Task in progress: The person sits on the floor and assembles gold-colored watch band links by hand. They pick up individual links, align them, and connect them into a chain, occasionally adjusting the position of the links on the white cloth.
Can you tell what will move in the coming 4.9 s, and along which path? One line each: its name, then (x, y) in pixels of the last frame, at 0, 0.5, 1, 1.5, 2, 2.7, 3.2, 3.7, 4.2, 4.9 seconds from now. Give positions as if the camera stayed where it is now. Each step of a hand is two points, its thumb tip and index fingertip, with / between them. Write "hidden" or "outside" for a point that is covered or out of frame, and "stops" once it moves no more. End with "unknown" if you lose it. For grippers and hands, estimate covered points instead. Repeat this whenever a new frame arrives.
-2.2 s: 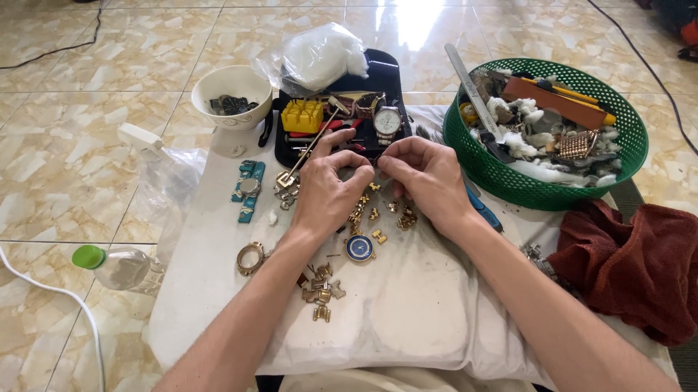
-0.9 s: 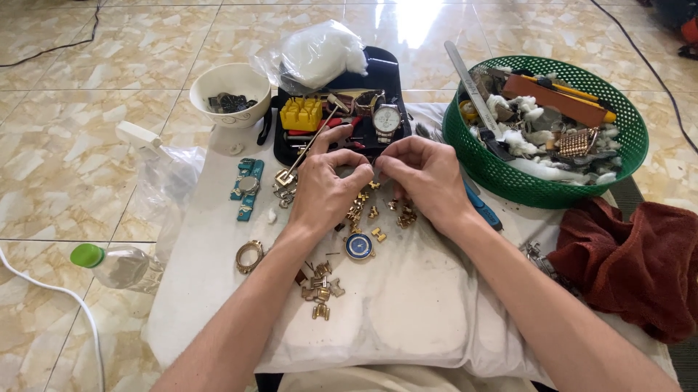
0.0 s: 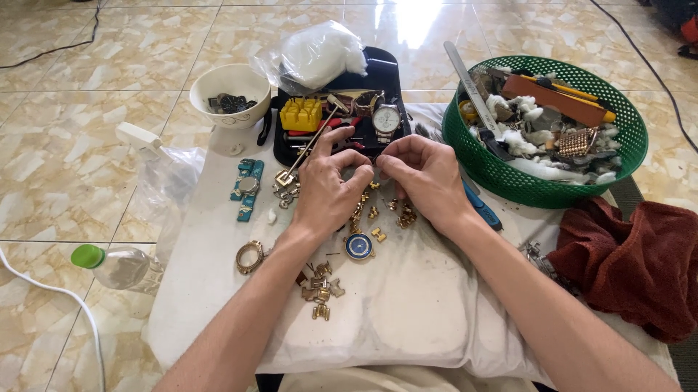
right hand: (386, 162)/(383, 157) (386, 162)/(382, 157) (385, 163)/(382, 158) (381, 170)/(376, 173) (382, 164)/(378, 168) (382, 166)/(380, 167) (381, 168)/(377, 169) stops

